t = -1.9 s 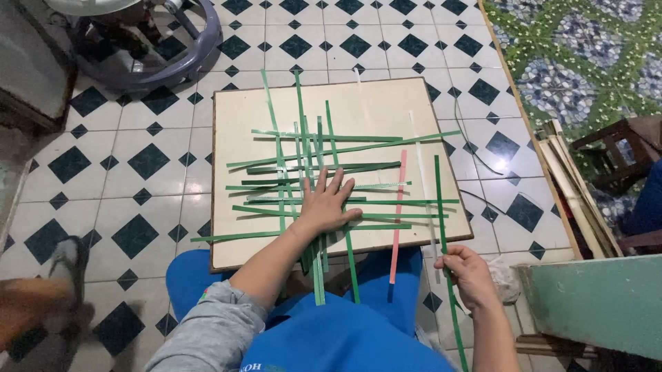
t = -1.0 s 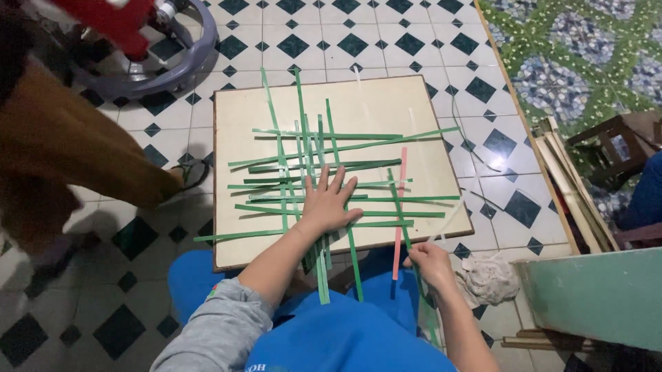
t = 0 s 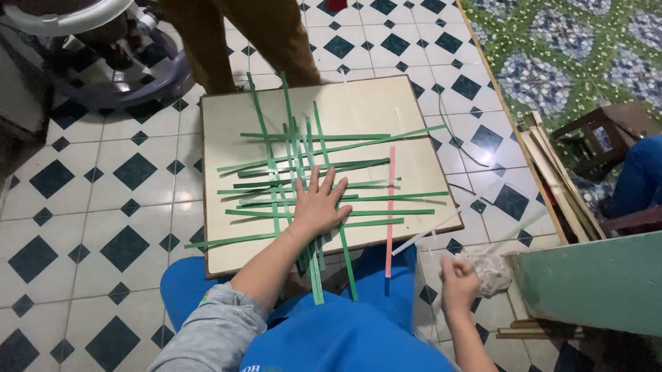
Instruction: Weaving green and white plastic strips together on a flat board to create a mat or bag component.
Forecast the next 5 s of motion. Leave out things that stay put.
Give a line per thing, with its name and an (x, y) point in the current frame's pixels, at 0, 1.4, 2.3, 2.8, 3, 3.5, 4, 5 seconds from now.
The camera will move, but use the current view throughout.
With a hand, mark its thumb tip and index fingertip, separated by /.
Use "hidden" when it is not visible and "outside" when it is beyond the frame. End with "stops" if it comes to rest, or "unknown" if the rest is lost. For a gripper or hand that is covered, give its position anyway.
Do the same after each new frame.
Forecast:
green plastic weaving strip: (465, 267) (470, 196) (460, 293) (436, 298) (424, 288) (421, 278) (442, 271) (385, 264)
right hand: (444, 260)/(443, 269) (448, 202)/(451, 196) (459, 296)/(457, 282) (427, 291)/(427, 278) (415, 268)/(415, 262) (416, 256)/(416, 254) (441, 254)/(436, 245) (371, 242)/(369, 230)

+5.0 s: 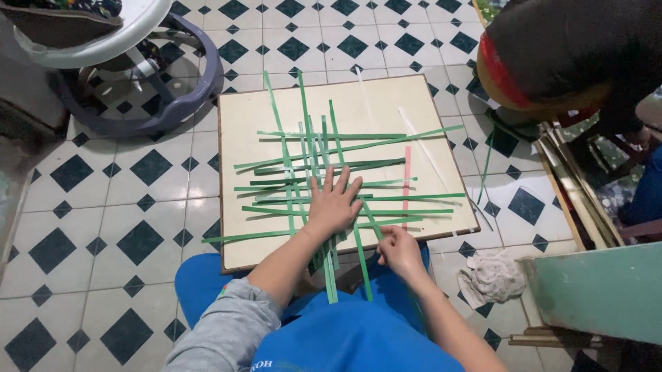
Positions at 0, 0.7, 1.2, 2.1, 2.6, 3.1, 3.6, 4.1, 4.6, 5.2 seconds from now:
green plastic weaving strip: (397, 267) (404, 264) (400, 262) (394, 262) (396, 264) (401, 264) (394, 254) (394, 252) (384, 252) (380, 244)
left hand: (363, 200)/(361, 180) (374, 211)/(361, 182) (373, 211)/(367, 191) (375, 221)/(369, 192) (376, 224)/(366, 182) (376, 222)/(358, 178) (376, 223)/(358, 178) (376, 222)/(366, 182) (375, 222)/(369, 186) (374, 220)/(368, 187)
right hand: (383, 244)/(381, 232) (395, 248)/(393, 232) (392, 241)/(392, 226) (374, 227)/(379, 219) (396, 273)/(398, 264) (403, 275)/(405, 274) (392, 258)/(394, 256) (403, 278)/(403, 261) (387, 275)/(388, 263) (401, 162)/(395, 164)

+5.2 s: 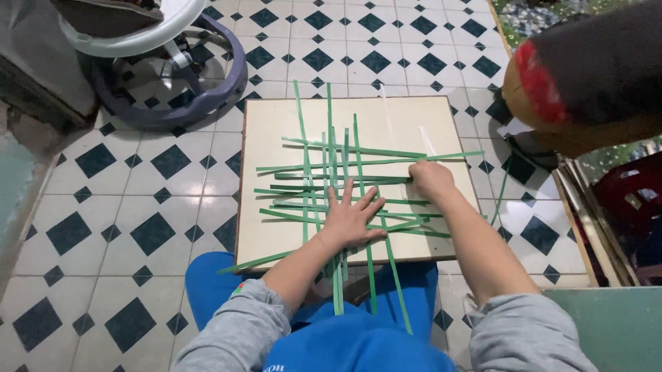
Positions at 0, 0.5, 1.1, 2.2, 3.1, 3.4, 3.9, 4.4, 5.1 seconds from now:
green plastic weaving strip: (391, 258) (391, 258) (391, 258) (391, 256) (399, 248) (397, 246) (398, 245) (398, 246) (390, 237)
left hand: (388, 233)/(384, 200) (386, 232)/(384, 200) (389, 232)/(386, 201) (387, 231)/(380, 203) (387, 231)/(381, 202) (389, 232)/(384, 201) (395, 226)/(380, 189) stops
right hand: (419, 177)/(413, 179) (419, 168)/(414, 167) (408, 193)/(405, 181) (372, 182)/(374, 187) (382, 163)/(382, 165) (394, 220)/(395, 206) (400, 253)/(397, 233) (395, 246)/(390, 228) (384, 172)/(380, 169)

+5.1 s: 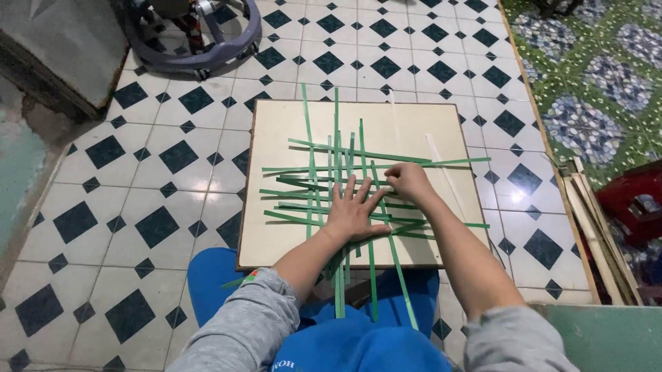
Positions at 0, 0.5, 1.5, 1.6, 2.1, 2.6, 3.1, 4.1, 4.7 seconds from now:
right hand: (389, 178)/(385, 175) (365, 173)/(374, 178) (382, 171)/(380, 178) (384, 172)/(382, 180) (402, 163)/(395, 163) (416, 167)/(409, 164) (417, 163)/(412, 163) (411, 170)/(409, 166) (372, 159)/(374, 161)

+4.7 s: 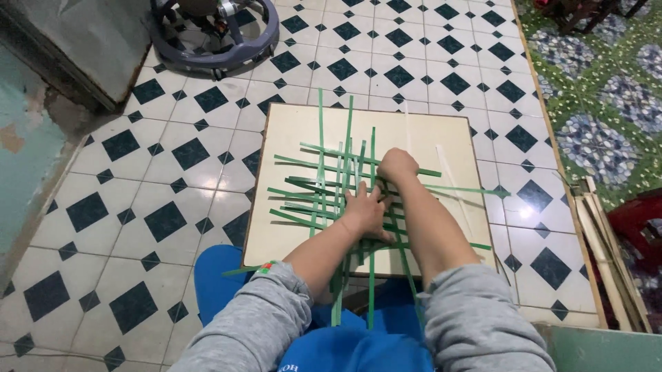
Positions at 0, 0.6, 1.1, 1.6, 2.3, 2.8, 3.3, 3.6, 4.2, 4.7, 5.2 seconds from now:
left hand: (391, 241)/(383, 205) (393, 241)/(388, 199) (397, 243)/(394, 196) (390, 212)/(379, 167) (388, 210)/(373, 168) (392, 210)/(382, 173) (393, 211)/(381, 174) (393, 211)/(381, 173) (394, 212)/(382, 173) (394, 209)/(379, 177) (390, 206)/(377, 175)
right hand: (384, 170)/(386, 172) (384, 172)/(385, 174) (391, 278)/(404, 266) (407, 290)/(414, 268) (399, 291)/(404, 267) (399, 292)/(403, 270) (400, 289)/(402, 271) (398, 285)/(401, 267) (416, 280)/(416, 263) (396, 193)/(401, 191) (388, 171)/(387, 174)

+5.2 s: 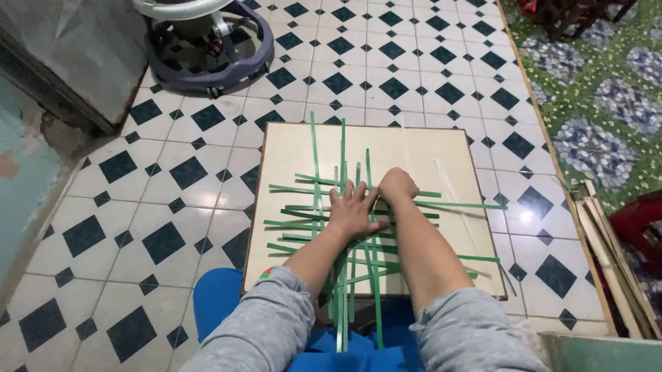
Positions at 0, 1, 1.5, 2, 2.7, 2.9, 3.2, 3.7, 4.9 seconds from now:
green plastic weaving strip: (400, 263) (401, 258) (402, 257) (400, 258) (400, 259) (396, 258) (401, 260) (413, 279) (441, 272)
right hand: (387, 187)/(386, 189) (381, 183)/(395, 179) (385, 185)/(391, 183) (384, 185)/(392, 182) (390, 185)/(390, 188) (387, 184)/(388, 186) (386, 184)/(393, 182) (392, 229)/(398, 231) (403, 222)/(402, 221)

